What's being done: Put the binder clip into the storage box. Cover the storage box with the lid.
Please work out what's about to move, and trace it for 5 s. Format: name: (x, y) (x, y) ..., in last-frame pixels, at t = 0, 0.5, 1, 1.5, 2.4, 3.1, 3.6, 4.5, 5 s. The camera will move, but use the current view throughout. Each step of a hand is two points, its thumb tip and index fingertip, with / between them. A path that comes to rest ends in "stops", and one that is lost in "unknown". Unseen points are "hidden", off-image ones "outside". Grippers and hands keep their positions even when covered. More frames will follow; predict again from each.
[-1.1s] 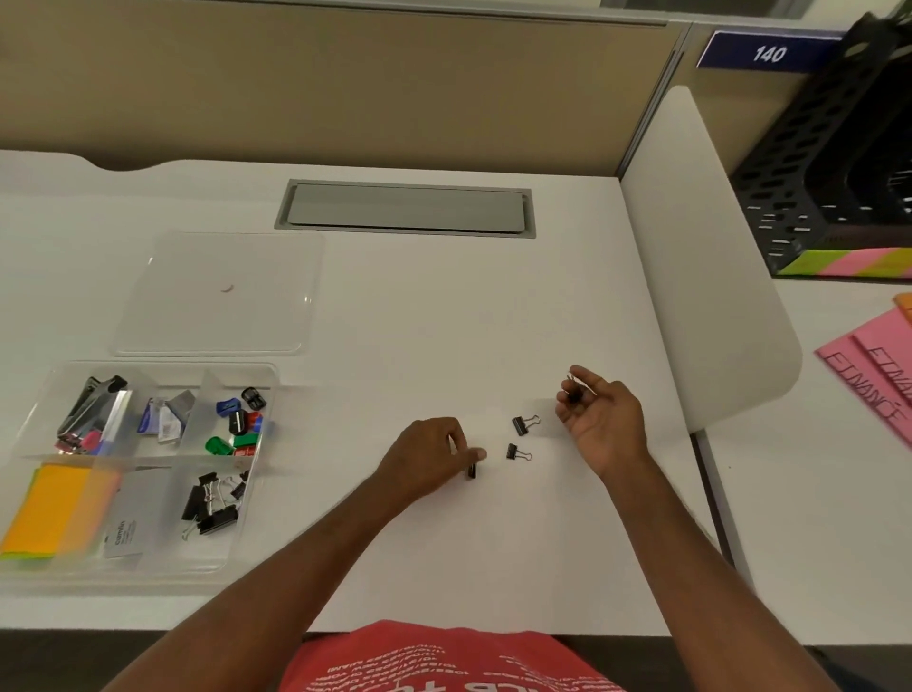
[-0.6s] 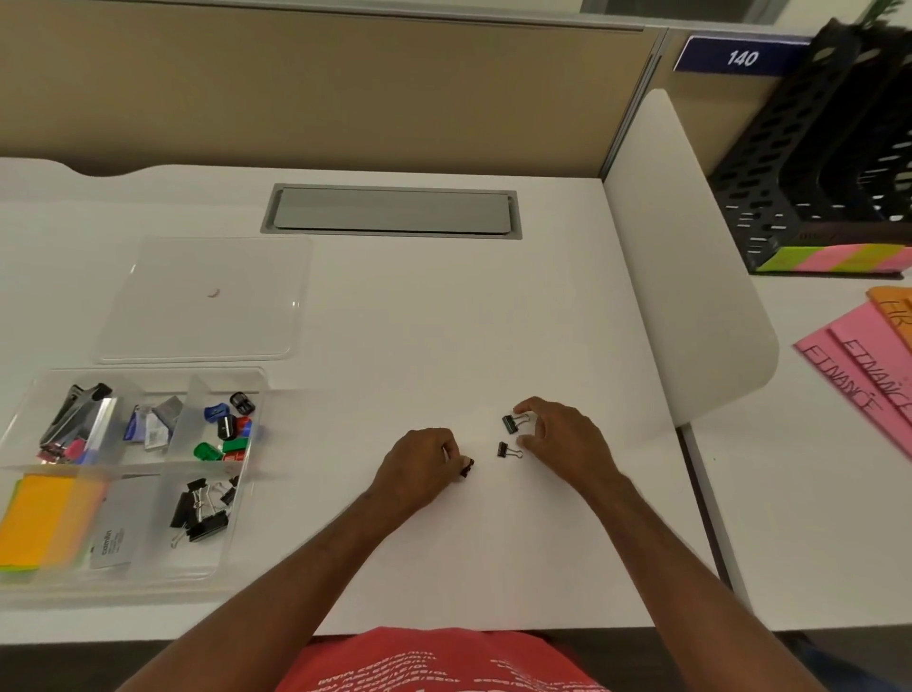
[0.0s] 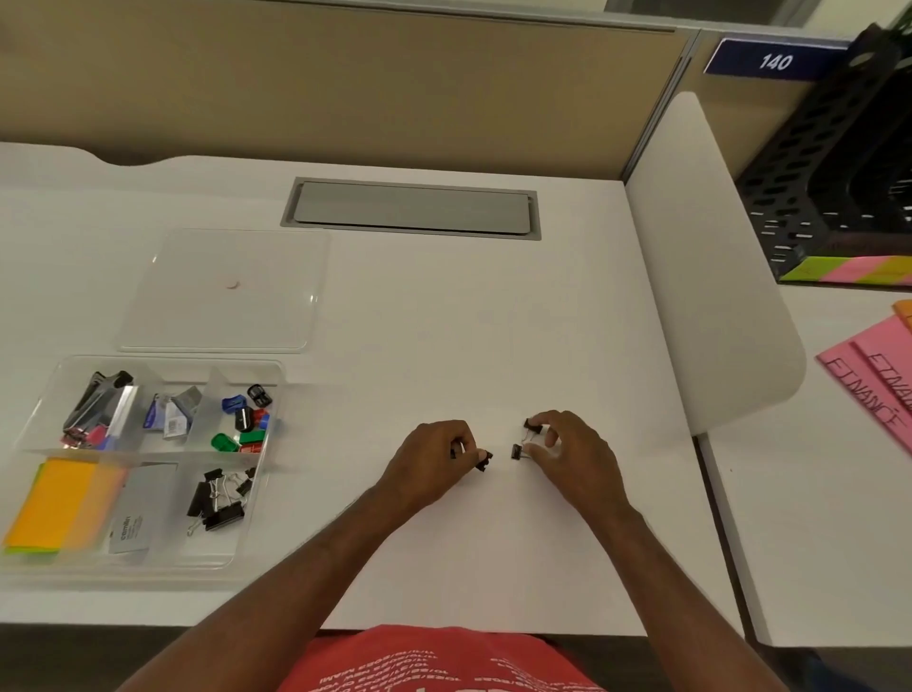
clear plastic lid: (228, 290) (228, 290) (228, 290) (228, 290) (228, 290) (228, 290) (228, 290) (222, 283) (169, 238)
bunch of small black binder clips: (483, 461) (485, 454) (474, 452) (397, 439) (260, 493) (200, 541) stops
black binder clip: (533, 425) (528, 422) (532, 424) (516, 419) (384, 415) hidden hidden hidden hidden
left hand: (483, 450)/(469, 458) (485, 442)/(472, 452) (469, 440)/(458, 450) (375, 431)/(365, 442) (207, 485)/(203, 487) (113, 442)/(124, 446) (80, 316)/(88, 306) (117, 276)/(113, 284) (8, 214)/(40, 210)
right hand: (531, 446)/(530, 432) (525, 439)/(529, 431) (524, 422)/(549, 432) (516, 422)/(533, 429) (375, 420)/(384, 425) (172, 459)/(197, 443) (235, 319)/(246, 322) (307, 252)/(296, 283) (252, 204)/(237, 222)

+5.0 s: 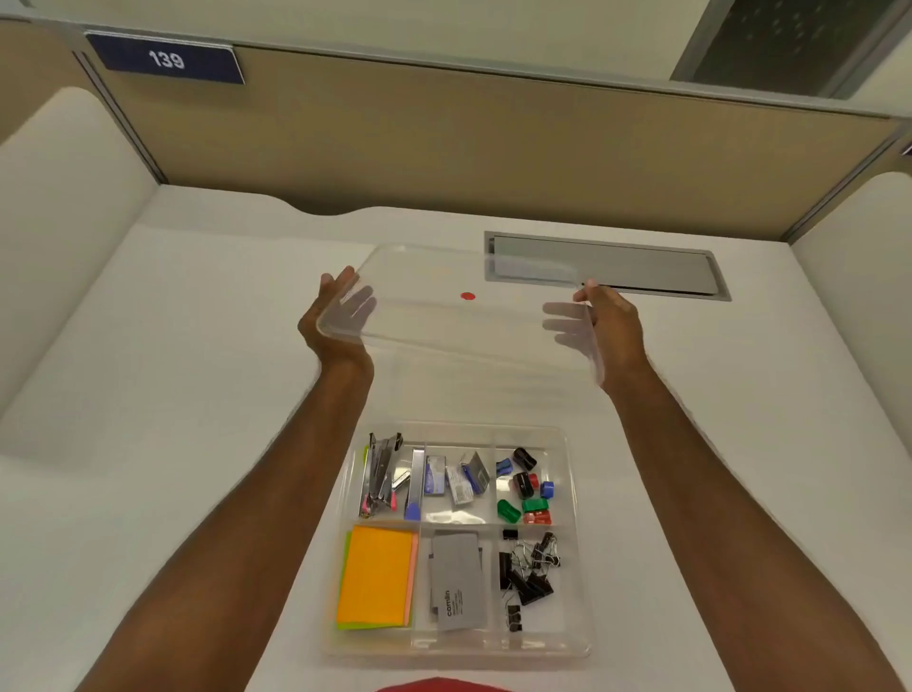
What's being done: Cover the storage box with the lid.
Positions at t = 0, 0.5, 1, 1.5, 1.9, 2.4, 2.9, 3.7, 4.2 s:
clear plastic lid: (465, 307) (463, 443) (469, 514) (461, 529) (458, 523) (457, 526) (457, 532) stops
left hand: (336, 284)/(352, 279) (338, 422)/(345, 413) (343, 504)/(339, 485) (334, 521)/(327, 497) (511, 578)/(508, 508) (534, 594)/(532, 516) (530, 595)/(531, 515) (378, 544)/(329, 492) (382, 545)/(330, 493)
right hand: (587, 285)/(569, 301) (574, 428)/(593, 381) (572, 482)/(578, 443) (569, 504)/(578, 456) (515, 428)/(513, 430) (511, 419)/(524, 445) (509, 420)/(523, 443) (342, 416)/(374, 436) (342, 412)/(376, 432)

